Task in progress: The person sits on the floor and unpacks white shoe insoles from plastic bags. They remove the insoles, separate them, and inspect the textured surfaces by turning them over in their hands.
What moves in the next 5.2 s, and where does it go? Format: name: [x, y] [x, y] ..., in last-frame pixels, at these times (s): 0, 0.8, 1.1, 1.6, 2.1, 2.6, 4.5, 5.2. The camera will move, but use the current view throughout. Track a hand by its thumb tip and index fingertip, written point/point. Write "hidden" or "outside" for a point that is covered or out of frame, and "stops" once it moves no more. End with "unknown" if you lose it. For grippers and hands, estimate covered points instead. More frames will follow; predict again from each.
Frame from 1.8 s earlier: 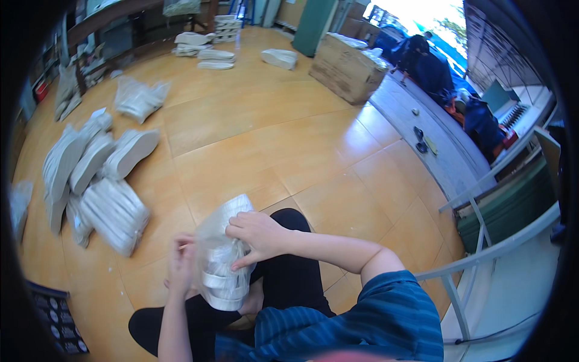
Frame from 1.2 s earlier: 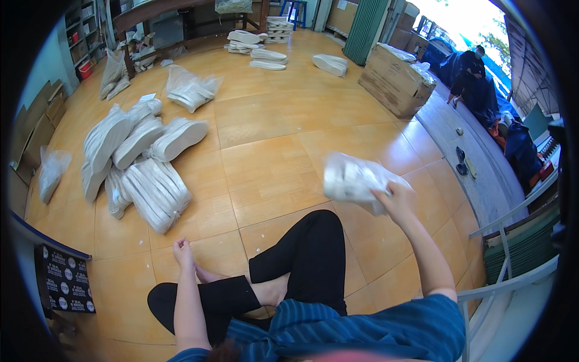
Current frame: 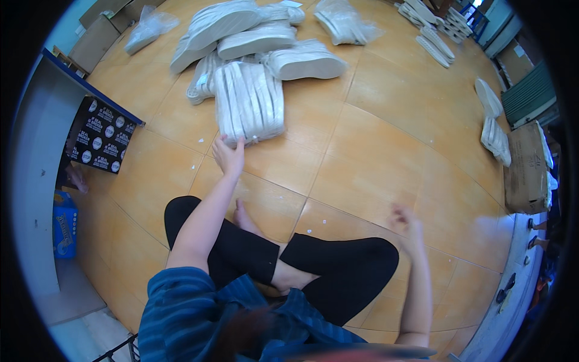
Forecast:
clear plastic bag: [249, 101] [254, 108] [272, 173] [315, 257] [299, 265] [309, 258] [303, 270] [304, 274]
left hand: [238, 139]/[224, 137] [265, 147]/[264, 143] [294, 209]/[290, 203] [307, 262]/[304, 249] [306, 276]/[302, 267] [321, 285]/[319, 278] [290, 290]/[284, 285] [299, 285]/[308, 264]
right hand: [391, 218]/[394, 206] [365, 225]/[368, 221] [362, 232]/[366, 228] [324, 270]/[327, 267] [318, 278]/[317, 271] [345, 282]/[350, 280] [306, 296]/[313, 294] [364, 325]/[372, 325]

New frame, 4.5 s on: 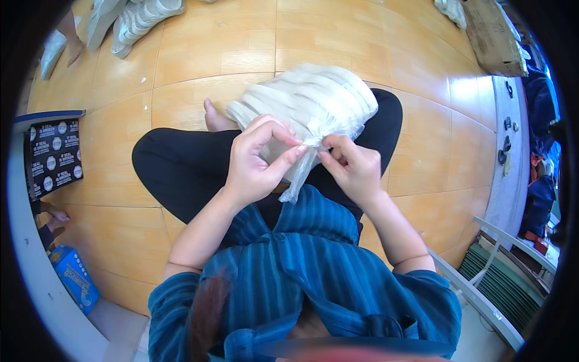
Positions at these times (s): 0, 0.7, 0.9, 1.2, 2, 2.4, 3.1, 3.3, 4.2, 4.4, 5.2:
clear plastic bag: [306, 110] [310, 116] [306, 117] [308, 113] [311, 111] [314, 115] [315, 86] [318, 83] [216, 94] [218, 81] [163, 76]
stack of white soles: hidden hidden hidden hidden hidden hidden [247, 90] [248, 84] [175, 90] [200, 85] [309, 36]
left hand: [301, 147]/[291, 144] [308, 142]/[307, 111] [310, 111]/[309, 108] [298, 107]/[305, 102] [315, 115]/[314, 93] [230, 128]/[227, 109] [253, 65]/[224, 59] [245, 65]/[224, 63] [120, 38]/[128, 36] [106, 73]/[110, 70] [95, 82]/[87, 90]
right hand: [321, 155]/[328, 147] [406, 155]/[415, 151] [368, 177]/[367, 162] [352, 139]/[349, 132] [293, 151]/[276, 107] [303, 149]/[281, 99] [305, 116]/[297, 55] [309, 109]/[294, 51] [231, 105]/[229, 89] [257, 103]/[253, 99] [349, 63]/[333, 59]

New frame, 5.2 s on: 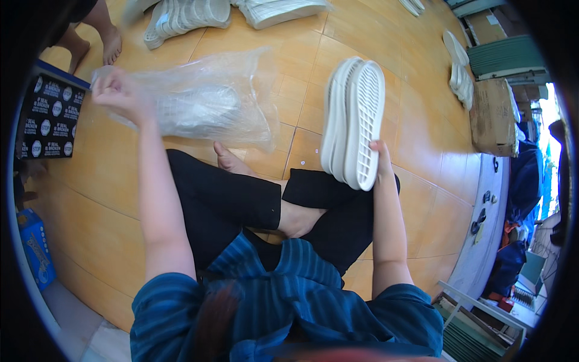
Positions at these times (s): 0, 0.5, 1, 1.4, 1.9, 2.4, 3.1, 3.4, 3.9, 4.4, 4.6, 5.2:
clear plastic bag: [194, 101] [196, 100] [196, 100] [187, 115] [188, 144] [228, 202] [227, 139] [217, 132] [230, 143] [208, 138] stops
stack of white soles: [354, 123] [316, 102] [311, 103] stops
stack of white soles: [199, 110] [199, 110] [199, 110] [201, 107] [189, 130] [229, 132] [438, 243] [429, 248] [425, 236] [442, 222] [437, 202] [391, 121]
left hand: [121, 73]/[110, 78] [283, 117]/[284, 114] [199, 65]/[197, 60] [89, 134]/[94, 128] [130, 133]/[143, 121] [146, 93]/[166, 75] [149, 76]/[147, 80] [189, 96]/[181, 102] [220, 139]/[218, 136] [389, 249]/[423, 180] [403, 218]/[421, 168] [394, 103]/[396, 112]
right hand: [368, 144]/[353, 134] [338, 114]/[344, 112] [273, 104]/[269, 95] [227, 100]/[232, 101] [231, 124]/[241, 108] [305, 168]/[332, 114] [448, 266]/[465, 259] [447, 261]/[462, 246] [445, 245]/[469, 221] [435, 234]/[458, 213] [464, 223]/[502, 199] [399, 119]/[387, 111]

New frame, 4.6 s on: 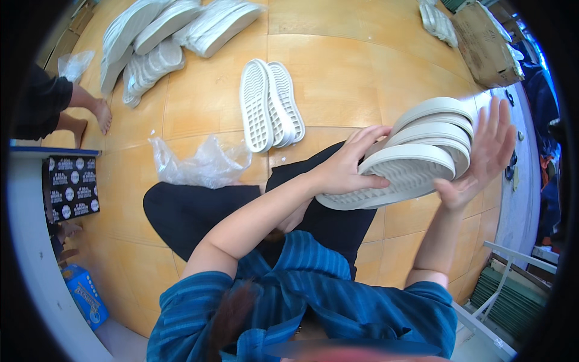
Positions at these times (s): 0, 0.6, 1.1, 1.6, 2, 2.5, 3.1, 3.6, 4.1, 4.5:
stack of white soles: [270, 105] [270, 105] [270, 105] [269, 107] [259, 110] [256, 111] [253, 105] [261, 112] [221, 108] [212, 121]
stack of white soles: [412, 156] [352, 88] [344, 89] stops
left hand: [383, 185]/[386, 123] [349, 68]/[358, 76] [280, 86]/[266, 74] [258, 108]/[242, 106] [261, 114]/[240, 111] [236, 107]/[247, 112] [235, 104]/[256, 106] [240, 112]/[261, 112] [206, 106]/[221, 103] [205, 114]/[205, 119]
right hand: [444, 170]/[494, 121] [363, 82]/[353, 80] [353, 82]/[366, 76] [289, 113]/[306, 111] [278, 115]/[284, 102] [270, 121]/[269, 113] [284, 115]/[279, 95] [288, 107]/[277, 103] [247, 110]/[242, 109] [259, 118]/[256, 108]

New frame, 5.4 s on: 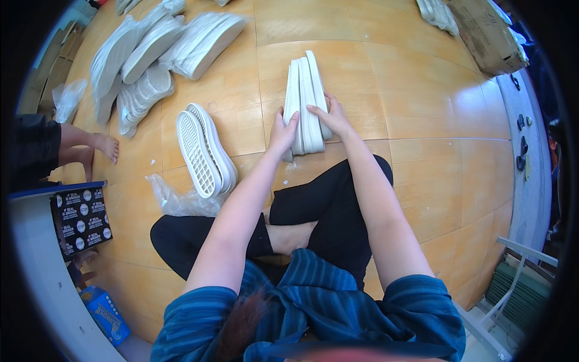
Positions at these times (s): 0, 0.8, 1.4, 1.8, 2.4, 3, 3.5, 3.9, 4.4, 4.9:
stack of white soles: [305, 104] [263, 141] [264, 144] [263, 145] [252, 145] [204, 160] stops
white sole: hidden hidden hidden hidden [298, 115] [255, 142] [221, 166] [228, 170] [245, 167] [245, 123]
white sole: hidden hidden hidden hidden [287, 125] [245, 157] [214, 175] [218, 178] [233, 175] [254, 166]
left hand: [302, 112]/[289, 107] [250, 144]/[261, 140] [254, 142]/[262, 137] [252, 142]/[267, 143] [258, 142]/[248, 136] [242, 173]/[236, 132] [201, 159]/[215, 143] [201, 158]/[217, 148] [223, 157]/[245, 151] [258, 189]/[238, 154]
right hand: [307, 111]/[328, 94] [280, 139]/[289, 118] [284, 148]/[291, 122] [283, 146]/[288, 124] [295, 140]/[303, 109] [262, 203]/[271, 140] [230, 190]/[229, 158] [235, 177]/[229, 164] [259, 195]/[254, 168] [261, 191]/[274, 164]

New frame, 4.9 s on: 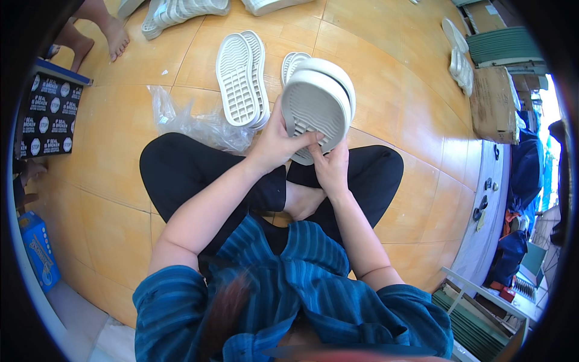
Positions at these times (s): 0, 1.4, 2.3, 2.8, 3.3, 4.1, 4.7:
white sole: [329, 72] [322, 123] [284, 104] [283, 94] [289, 79] [350, 81] [360, 90]
white sole: [315, 113] [300, 126] [264, 85] [243, 63] [253, 68] [282, 90] [280, 95]
left hand: [323, 134]/[304, 95] [286, 91]/[307, 96] [244, 72]/[282, 70] [242, 74]/[279, 72] [250, 84]/[281, 74] [256, 78]/[286, 74] [246, 72]/[280, 68]
right hand: [305, 141]/[325, 121] [329, 116]/[309, 110] [313, 114]/[306, 95] [324, 120]/[315, 101] [282, 152]/[319, 111] [349, 122]/[356, 99] [344, 112]/[349, 102]

